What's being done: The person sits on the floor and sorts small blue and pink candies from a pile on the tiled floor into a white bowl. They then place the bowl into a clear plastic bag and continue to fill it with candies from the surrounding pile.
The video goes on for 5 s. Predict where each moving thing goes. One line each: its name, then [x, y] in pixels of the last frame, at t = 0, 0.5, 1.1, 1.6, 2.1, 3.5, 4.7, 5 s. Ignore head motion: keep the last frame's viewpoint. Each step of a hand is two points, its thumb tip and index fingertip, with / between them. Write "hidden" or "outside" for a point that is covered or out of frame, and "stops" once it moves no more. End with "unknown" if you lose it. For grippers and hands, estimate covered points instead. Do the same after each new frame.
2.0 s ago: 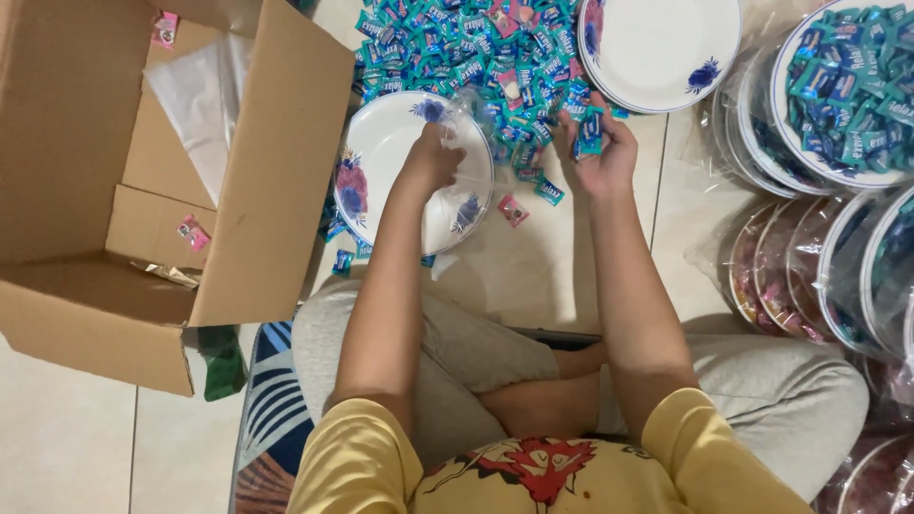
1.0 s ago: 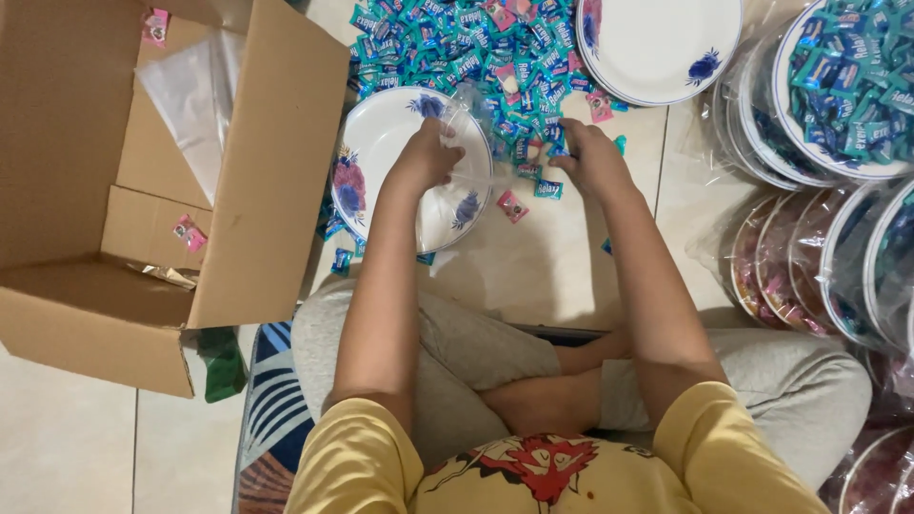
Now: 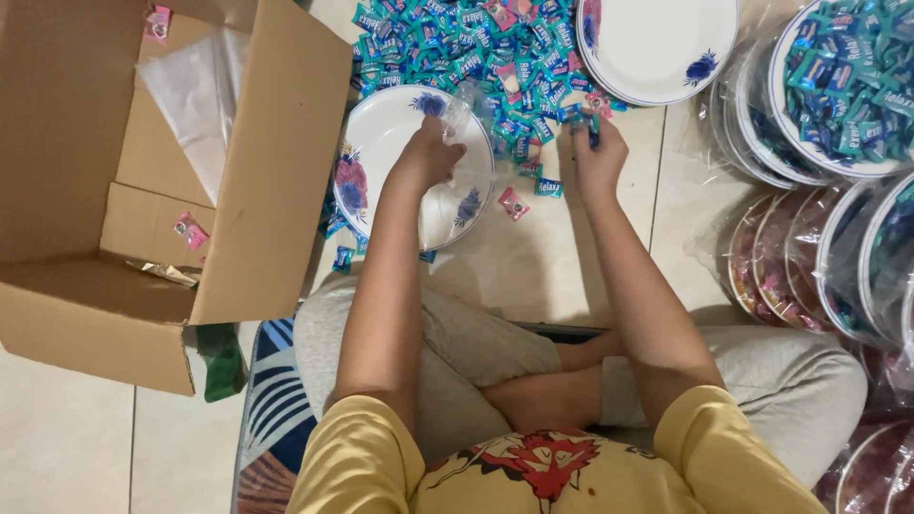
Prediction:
handful of blue candies: [584, 123] [492, 121] hidden hidden hidden hidden hidden hidden
handful of blue candies: hidden hidden [584, 128] [585, 138] [464, 131] hidden hidden hidden
left hand: [457, 144]/[446, 135] [445, 128]/[437, 125] [450, 129]/[440, 130] [450, 129]/[442, 131] [444, 127]/[437, 129] [448, 128]/[441, 129] [442, 131]/[433, 120] [440, 133]/[435, 123]
right hand: [577, 126]/[578, 118] [500, 112]/[488, 106] [578, 122]/[585, 117] [590, 138]/[583, 100] [487, 134]/[472, 112] [557, 129]/[564, 119] [515, 90]/[497, 68] [555, 118]/[545, 109]

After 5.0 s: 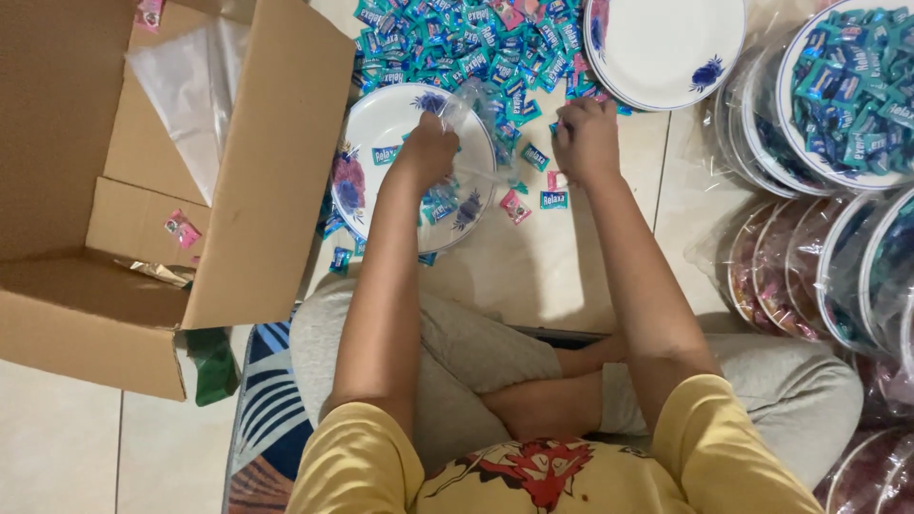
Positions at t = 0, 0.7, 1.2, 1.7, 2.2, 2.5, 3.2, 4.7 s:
handful of blue candies: hidden [563, 133] [560, 145] [579, 136] [566, 168] [518, 123] hidden hidden
right hand: [561, 124]/[551, 114] [547, 126]/[549, 119] [547, 151]/[547, 135] [605, 130]/[583, 111] [545, 176]/[555, 167] [513, 137]/[526, 124] [513, 112]/[509, 91] [596, 134]/[607, 137]

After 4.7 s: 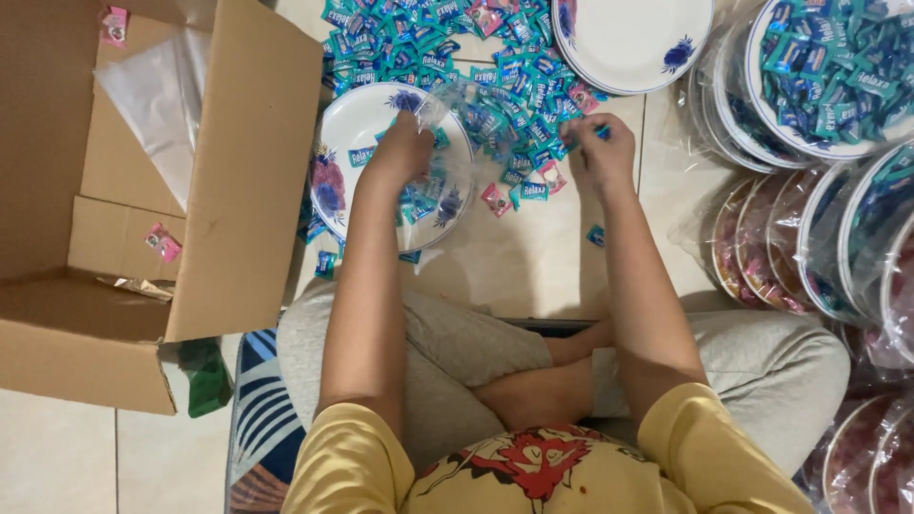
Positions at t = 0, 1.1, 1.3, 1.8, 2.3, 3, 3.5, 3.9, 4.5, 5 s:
left hand: [424, 131]/[418, 134] [422, 128]/[414, 130] [421, 129]/[414, 130] [419, 129]/[412, 131] [419, 127]/[412, 128] [412, 132]/[402, 118] [417, 127]/[411, 128] stops
right hand: [571, 121]/[582, 123] [470, 122]/[452, 115] [536, 123]/[536, 97] [566, 124]/[573, 101] [568, 128]/[571, 115] [510, 90]/[497, 87] [537, 147]/[538, 135] [588, 133]/[567, 118] [566, 145]/[569, 122] [509, 163]/[509, 118]

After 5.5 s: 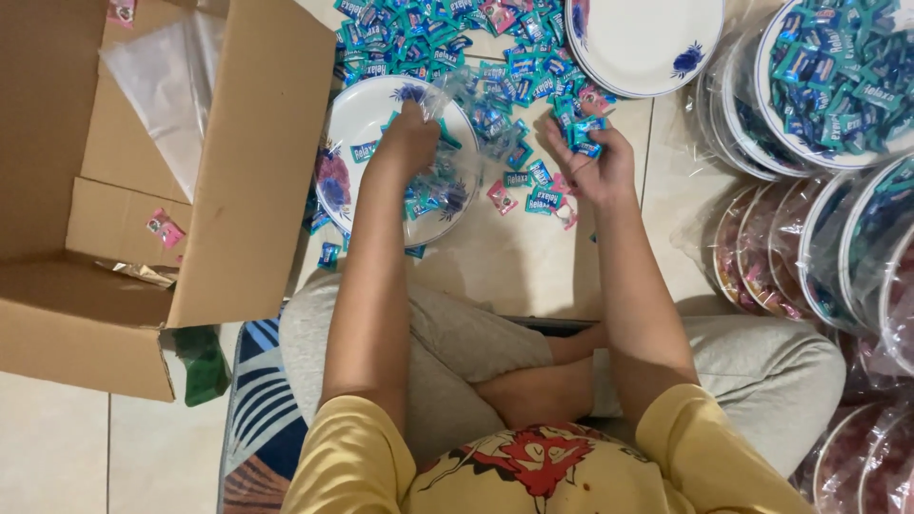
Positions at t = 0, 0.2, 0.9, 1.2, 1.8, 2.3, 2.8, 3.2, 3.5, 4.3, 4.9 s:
handful of blue candies: [578, 131] [576, 132] [541, 117] hidden hidden hidden hidden hidden hidden hidden hidden
handful of blue candies: hidden hidden hidden hidden [529, 142] [563, 145] [528, 140] [505, 134] [535, 140] [454, 122] hidden
left hand: [429, 119]/[424, 121] [429, 119]/[423, 121] [430, 118]/[423, 118] [423, 118]/[412, 107] [427, 122]/[419, 122] [427, 122]/[421, 122] [426, 120]/[421, 121] [426, 122]/[418, 122] [425, 118]/[419, 117] [430, 115]/[419, 102] [409, 110]/[418, 108]
right hand: [588, 134]/[582, 106] [615, 122]/[581, 106] [526, 123]/[540, 114] [521, 110]/[517, 101] [524, 148]/[529, 135] [601, 117]/[554, 111] [509, 149]/[518, 134] [504, 138]/[501, 122] [528, 145]/[538, 138] [465, 105]/[455, 98] [512, 135]/[508, 123]

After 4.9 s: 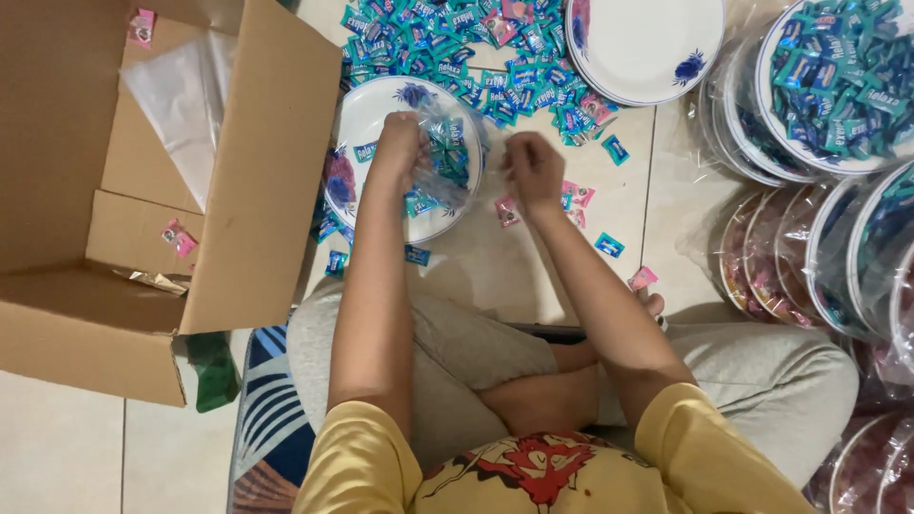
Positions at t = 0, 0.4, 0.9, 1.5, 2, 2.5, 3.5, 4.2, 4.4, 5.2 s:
handful of blue candies: hidden [538, 115] [574, 142] [495, 144] hidden hidden hidden hidden hidden hidden
handful of blue candies: hidden hidden hidden hidden hidden [576, 158] [537, 161] [582, 142] [527, 126] hidden
left hand: [410, 122]/[420, 120] [426, 121]/[423, 123] [428, 121]/[424, 122] stops
right hand: [511, 145]/[508, 134] [512, 131]/[513, 109] [577, 143]/[575, 137] [497, 153]/[502, 138] [526, 186]/[539, 149] [591, 159]/[581, 134] [532, 171]/[536, 156] [565, 146]/[563, 135] [518, 129]/[515, 112] [563, 202]/[564, 184]

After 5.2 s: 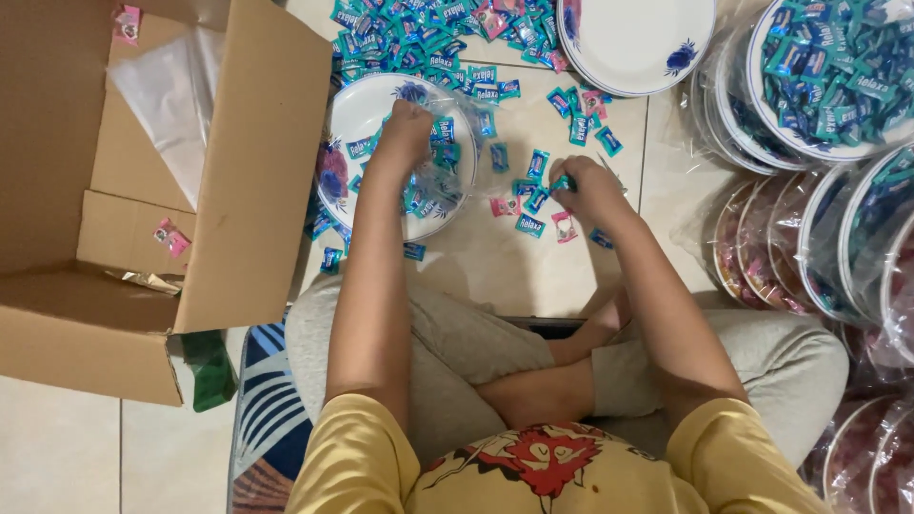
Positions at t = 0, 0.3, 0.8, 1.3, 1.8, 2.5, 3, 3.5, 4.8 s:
handful of blue candies: [561, 183] [543, 182] [526, 194] [474, 139] hidden hidden hidden hidden hidden
handful of blue candies: hidden hidden hidden hidden hidden [549, 131] [573, 147] [557, 148] hidden
left hand: [424, 117]/[418, 116] [424, 116]/[417, 116] [423, 118]/[417, 115] [421, 117]/[417, 119] [428, 128]/[436, 135] [436, 122]/[431, 121] [437, 125]/[434, 121] [436, 123]/[432, 120] [427, 120]/[425, 120]
right hand: [556, 197]/[556, 179] [538, 205]/[534, 154] [527, 205]/[524, 189] [469, 158]/[465, 124] [397, 89]/[386, 63] [554, 128]/[553, 104] [565, 155]/[568, 126] [580, 154]/[580, 114] [546, 152]/[544, 147]

